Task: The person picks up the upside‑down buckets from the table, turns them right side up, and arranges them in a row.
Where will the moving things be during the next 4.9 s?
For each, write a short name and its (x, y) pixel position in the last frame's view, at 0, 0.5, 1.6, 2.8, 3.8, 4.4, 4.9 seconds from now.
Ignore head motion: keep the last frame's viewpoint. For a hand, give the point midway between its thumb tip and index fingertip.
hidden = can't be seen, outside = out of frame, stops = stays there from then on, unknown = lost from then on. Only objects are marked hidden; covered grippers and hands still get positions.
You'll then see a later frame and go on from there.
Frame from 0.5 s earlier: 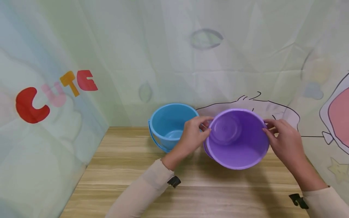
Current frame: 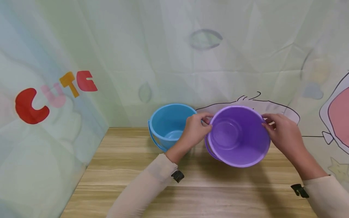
purple plastic bucket: (237, 137) (237, 137) (238, 142) (237, 144) (237, 144) (238, 141) (237, 136)
left hand: (205, 121) (205, 120) (207, 122) (205, 126) (207, 134) (207, 130) (207, 126)
right hand: (254, 121) (251, 119) (249, 122) (249, 123) (256, 136) (255, 133) (254, 129)

